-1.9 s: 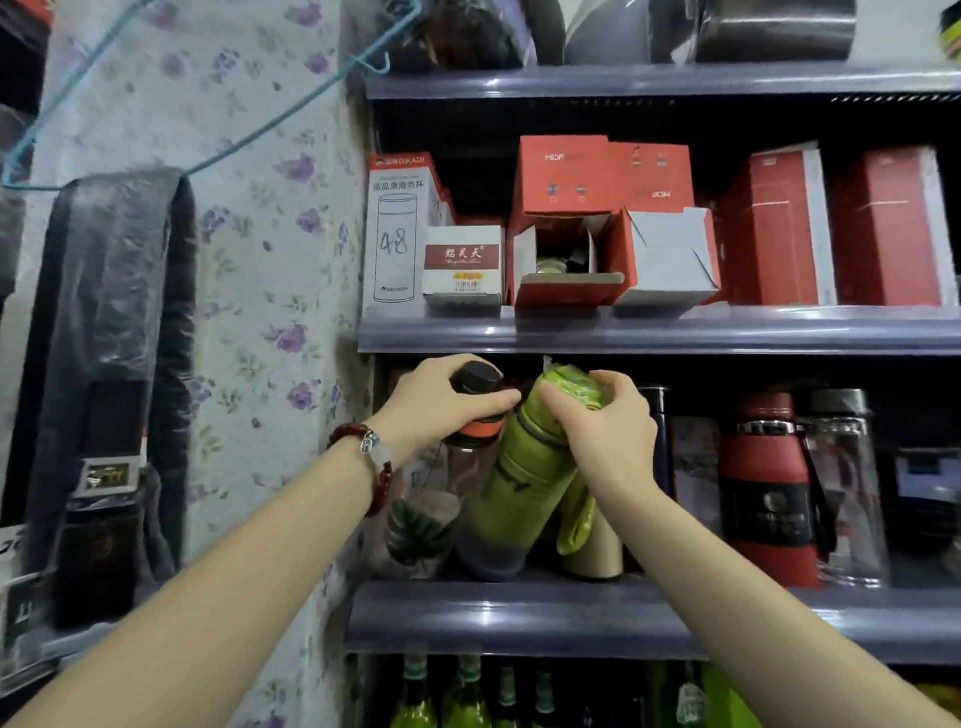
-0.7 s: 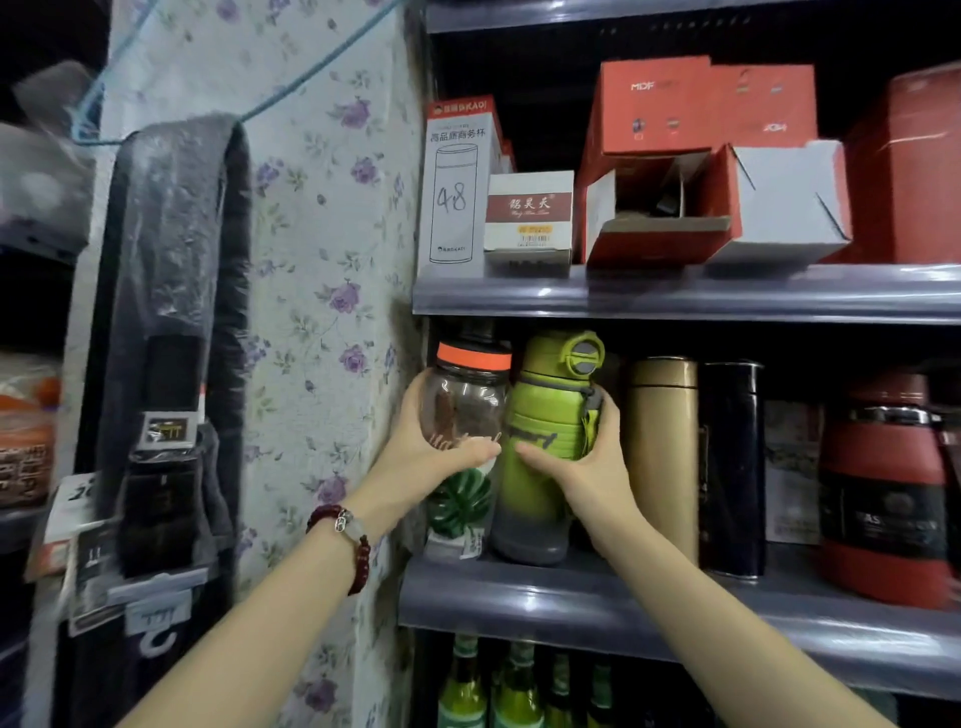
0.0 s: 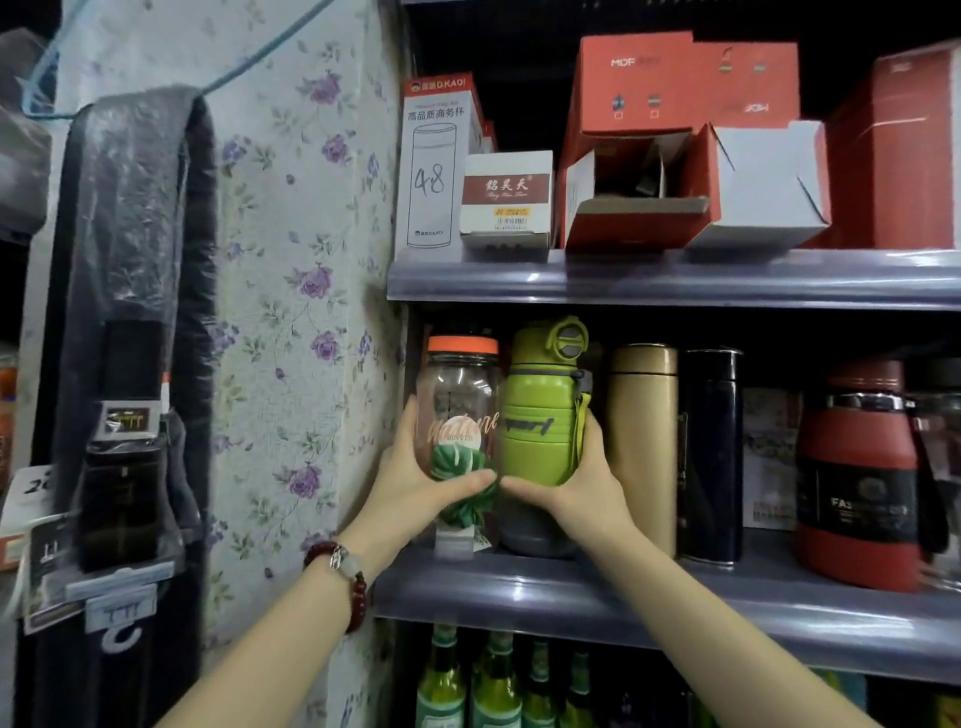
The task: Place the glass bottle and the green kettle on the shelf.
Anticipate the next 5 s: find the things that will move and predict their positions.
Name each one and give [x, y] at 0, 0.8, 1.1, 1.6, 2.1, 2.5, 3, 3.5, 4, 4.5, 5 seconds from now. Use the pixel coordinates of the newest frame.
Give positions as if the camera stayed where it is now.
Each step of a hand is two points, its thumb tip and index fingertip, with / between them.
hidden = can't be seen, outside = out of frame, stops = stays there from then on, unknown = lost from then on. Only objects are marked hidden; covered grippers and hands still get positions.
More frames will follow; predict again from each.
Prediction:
gold thermos: [644, 447] [644, 447] [644, 447] [644, 447] [644, 447] [639, 445] [640, 448] [651, 448] [659, 449] [657, 451] [666, 452]
dark navy thermos: [712, 456] [712, 456] [712, 456] [712, 456] [712, 456] [707, 454] [714, 455] [736, 455] [738, 455] [748, 455] [746, 455]
left hand: [500, 475]/[436, 395] [471, 510]/[405, 422] [473, 510]/[406, 426] [468, 509]/[421, 430] [613, 540]/[567, 426] [706, 503]/[588, 438] [695, 499]/[593, 440] [708, 530]/[605, 435] [713, 548]/[636, 474] [704, 570]/[646, 488] [724, 509]/[606, 429]
right hand: [496, 483]/[567, 403] [498, 511]/[547, 462] [483, 500]/[545, 461] [498, 508]/[550, 457] [707, 458]/[750, 427] [680, 470]/[724, 454] [696, 493]/[701, 462] [712, 498]/[727, 469] [710, 514]/[743, 482] [731, 534]/[749, 506] [733, 535]/[751, 499]

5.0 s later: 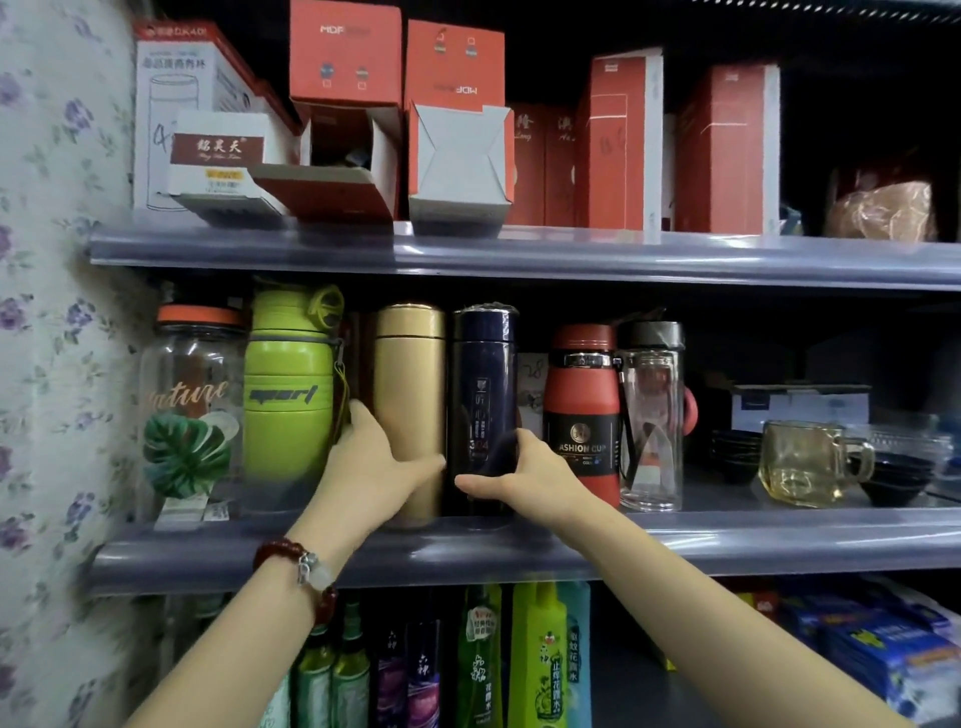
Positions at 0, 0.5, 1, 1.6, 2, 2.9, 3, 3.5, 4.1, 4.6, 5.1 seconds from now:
left hand: [444, 458]/[359, 393] [643, 482]/[577, 397] [617, 459]/[548, 395] [627, 483]/[572, 425] [648, 482]/[581, 423] [633, 484]/[572, 459] [637, 484]/[562, 461] [615, 479]/[558, 457] [566, 479]/[546, 460] outside/[244, 702] unknown
right hand: [452, 480]/[490, 449] [669, 443]/[697, 427] [624, 439]/[649, 418] [646, 450]/[657, 419] [670, 454]/[668, 422] [645, 463]/[662, 424] [646, 463]/[663, 425] [650, 466]/[670, 434] [675, 445]/[688, 394] [352, 700]/[357, 659] unknown

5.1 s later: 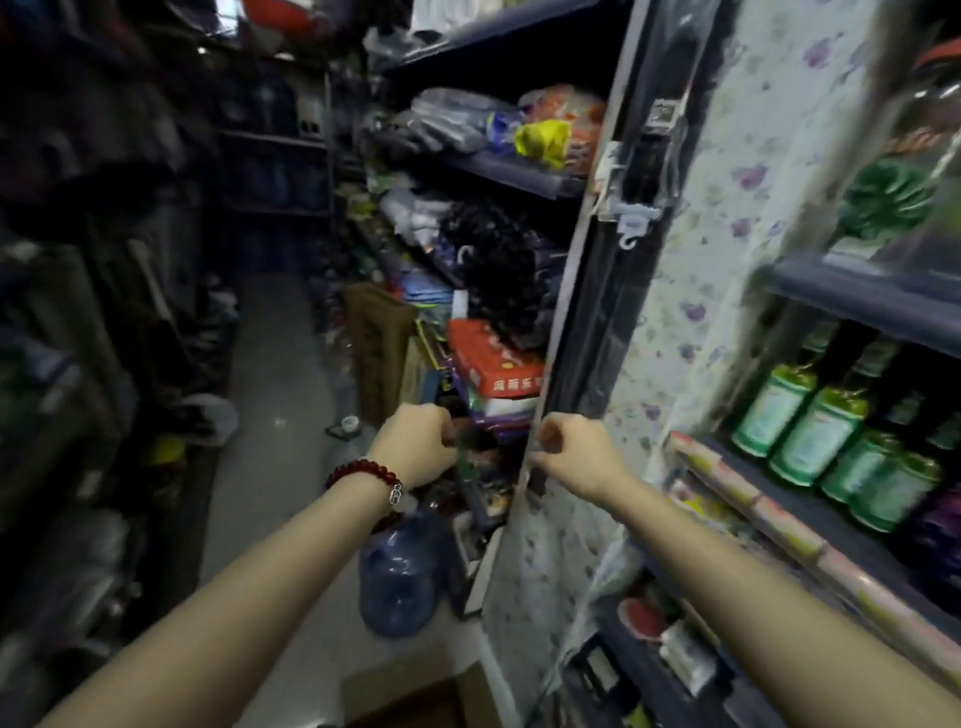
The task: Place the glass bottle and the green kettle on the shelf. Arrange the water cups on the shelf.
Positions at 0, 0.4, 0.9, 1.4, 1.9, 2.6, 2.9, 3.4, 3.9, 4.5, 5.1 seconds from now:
brown cardboard box: [420, 702] [420, 702] [420, 702] [420, 702] outside outside outside outside outside outside outside
left hand: [452, 445]/[449, 438] [357, 561]/[348, 552] [369, 690]/[356, 669] outside/[317, 723] outside/[379, 722] outside outside/[365, 717] [376, 721]/[345, 680] outside/[358, 722] outside outside
right hand: [528, 454]/[537, 444] [435, 551]/[438, 548] [433, 681]/[436, 655] outside/[416, 702] [471, 701]/[493, 670] outside/[419, 725] outside/[420, 724] outside/[417, 726] outside/[423, 724] outside outside

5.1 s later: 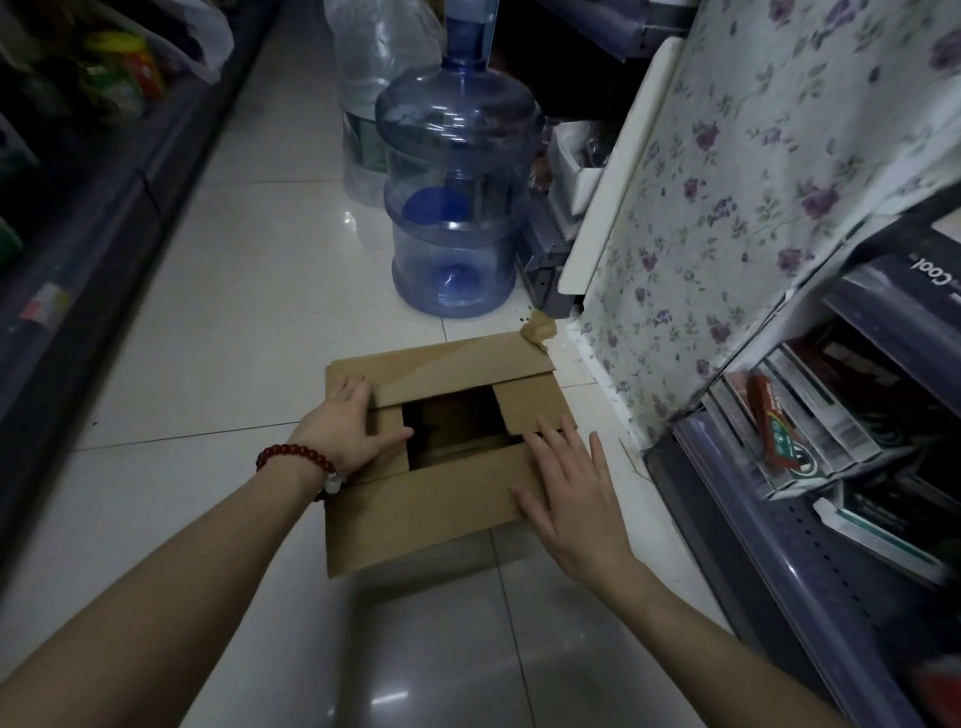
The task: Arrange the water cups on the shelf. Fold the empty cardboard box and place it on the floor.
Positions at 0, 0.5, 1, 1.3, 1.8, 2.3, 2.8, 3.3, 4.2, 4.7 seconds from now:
brown cardboard box: [447, 446] [443, 439] [435, 416] [441, 419] [443, 411] [348, 20] hidden hidden outside outside
left hand: [414, 425]/[375, 384] [398, 415]/[366, 380] [387, 360]/[373, 379] [403, 422]/[372, 395] [377, 401]/[365, 366] outside unknown
right hand: [514, 474]/[525, 434] [525, 430]/[530, 394] [480, 361]/[511, 329] [469, 398]/[486, 359] [491, 396]/[513, 355] outside unknown

